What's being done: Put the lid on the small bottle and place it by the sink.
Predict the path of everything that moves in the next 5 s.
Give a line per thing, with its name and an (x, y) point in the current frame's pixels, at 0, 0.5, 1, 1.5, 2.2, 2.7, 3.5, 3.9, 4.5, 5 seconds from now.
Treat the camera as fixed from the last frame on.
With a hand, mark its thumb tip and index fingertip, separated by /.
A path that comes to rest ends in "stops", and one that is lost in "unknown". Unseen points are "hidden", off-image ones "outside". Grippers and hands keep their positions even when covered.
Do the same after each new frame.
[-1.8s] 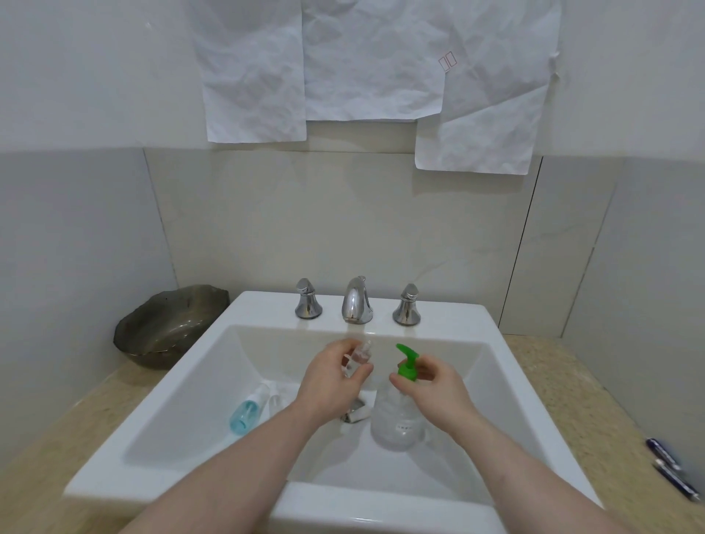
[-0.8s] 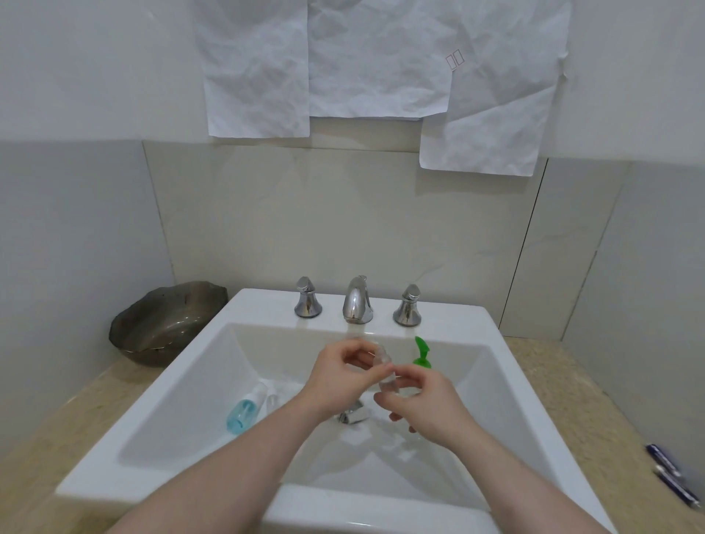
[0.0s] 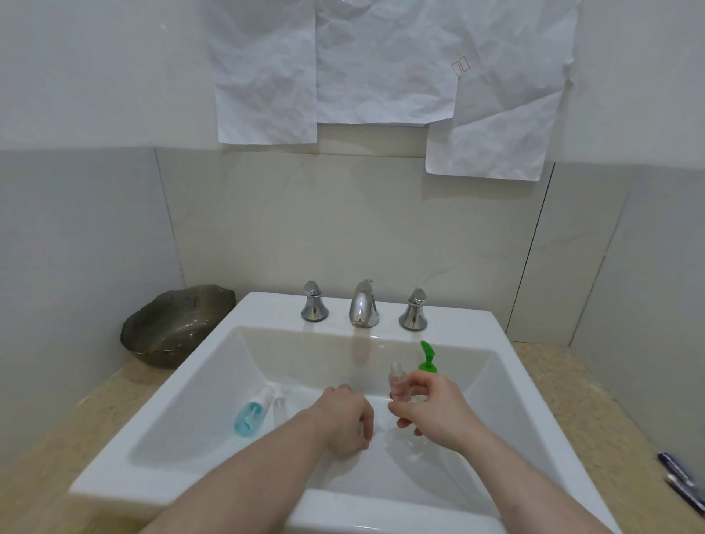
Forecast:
small clear bottle: (400, 384) (401, 381) (395, 388) (394, 393) (390, 397) (387, 401) (393, 386) (394, 379) (395, 366) (344, 351)
white spray lid: (362, 377) (362, 349) (369, 349) (373, 361) (370, 368) (368, 386) (369, 363) (373, 356) (380, 347) (339, 332)
left hand: (370, 438)/(369, 432) (366, 345)/(367, 354) (370, 341)/(373, 353) (388, 358)/(380, 369) (396, 366)/(362, 380) (382, 356)/(340, 385) (380, 363)/(382, 362) (381, 348)/(377, 361) (393, 357)/(390, 365) (347, 341)/(339, 351)
right hand: (394, 405)/(395, 396) (395, 402)/(397, 390) (395, 410)/(394, 399) (392, 415)/(391, 401) (384, 419)/(388, 405) (380, 420)/(387, 400) (383, 404)/(389, 397) (384, 390)/(387, 389) (390, 371)/(384, 371) (387, 399)/(384, 389)

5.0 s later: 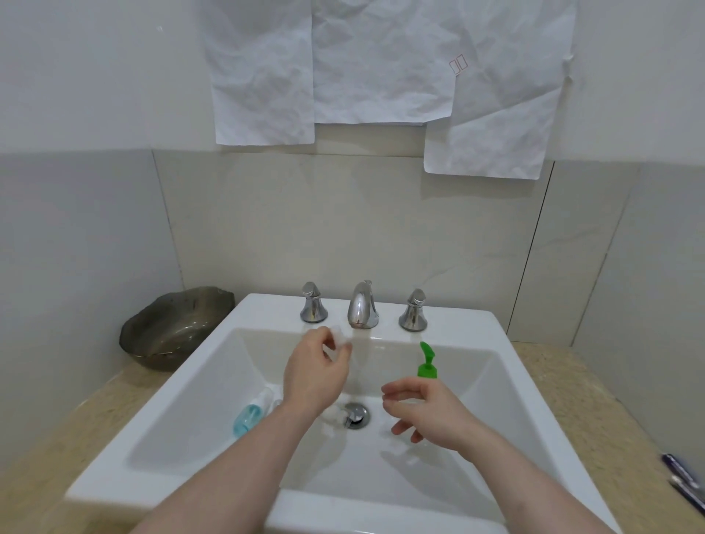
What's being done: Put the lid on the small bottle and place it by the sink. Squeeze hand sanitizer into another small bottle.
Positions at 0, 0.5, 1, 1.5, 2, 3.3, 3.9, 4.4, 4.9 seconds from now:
small clear bottle: (343, 352) (279, 306) (265, 305) stops
white spray lid: (337, 334) (272, 285) (263, 283) stops
small clear bottle: (279, 405) (279, 405) (279, 405) (279, 405) hidden hidden (375, 427) (380, 452) (388, 435)
white spray lid: (278, 392) (278, 392) (278, 392) (278, 392) hidden hidden (373, 398) (377, 427) (366, 416)
left hand: (345, 342)/(337, 352) (275, 284)/(274, 298) (266, 288)/(261, 292) (279, 321)/(273, 302) (314, 393)/(329, 369) (330, 409)/(316, 399) (364, 403)/(371, 396) (374, 417)/(381, 415) (371, 407)/(373, 391)
right hand: (386, 401)/(383, 391) (389, 390)/(384, 384) (390, 391)/(384, 385) (398, 402)/(394, 396) (400, 408)/(397, 403) (400, 440)/(393, 435) (374, 440)/(384, 429) (379, 471)/(382, 456) (378, 448)/(385, 434)

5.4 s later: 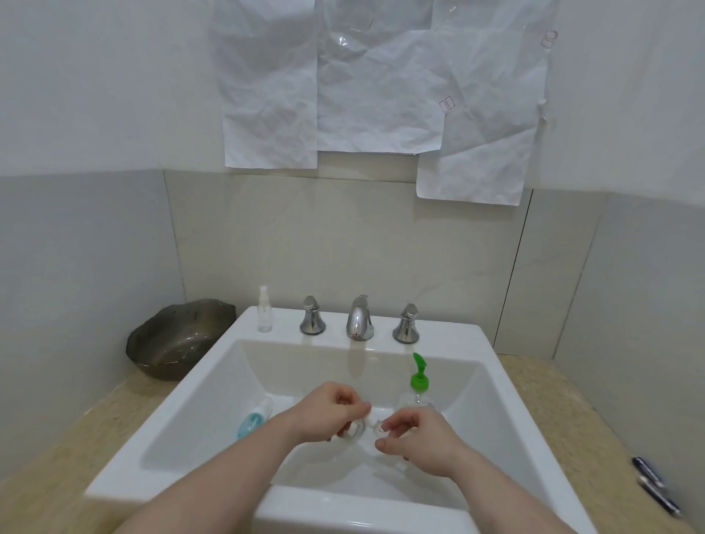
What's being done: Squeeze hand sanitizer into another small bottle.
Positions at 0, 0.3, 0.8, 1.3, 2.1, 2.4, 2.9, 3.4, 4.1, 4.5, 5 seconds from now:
clear hand sanitizer bottle with green pump: (418, 407) (418, 407) (418, 407) (418, 407) (418, 407) (412, 415) (400, 412) (395, 417) (394, 423) stops
small clear bottle: (384, 431) (379, 435) (382, 431) (386, 410) (359, 400) (359, 398) (356, 387) (365, 378) stops
white spray lid: (365, 416) (348, 412) hidden hidden hidden hidden hidden hidden hidden hidden hidden
left hand: (368, 405)/(361, 418) (353, 395)/(333, 413) (325, 455)/(310, 453) (363, 415)/(364, 410) (366, 403)/(359, 398) (365, 406)/(361, 396) (367, 392)/(362, 380) (373, 383)/(372, 368) stops
right hand: (375, 446)/(382, 433) (379, 453)/(384, 437) (379, 445)/(384, 433) (388, 430)/(389, 406) (424, 378)/(445, 365) (417, 372)/(415, 380) (415, 365)/(391, 384) (395, 364)/(379, 388) stops

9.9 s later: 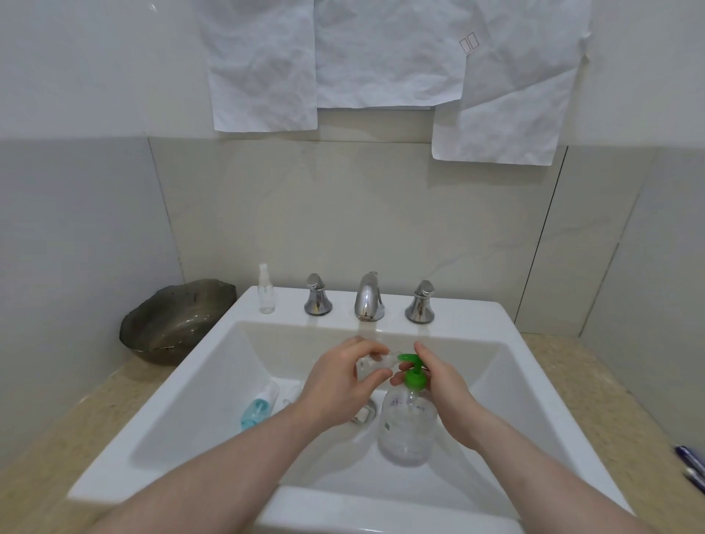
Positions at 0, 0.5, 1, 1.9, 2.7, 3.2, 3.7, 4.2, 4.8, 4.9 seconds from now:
right hand: (415, 343)/(397, 368) (412, 347)/(391, 372) (409, 346)/(389, 367) (405, 349)/(387, 377) (407, 353)/(389, 378) (407, 354)/(385, 370) (407, 353)/(388, 373) (405, 353)/(388, 375) (404, 350)/(384, 373) (405, 351)/(390, 378)

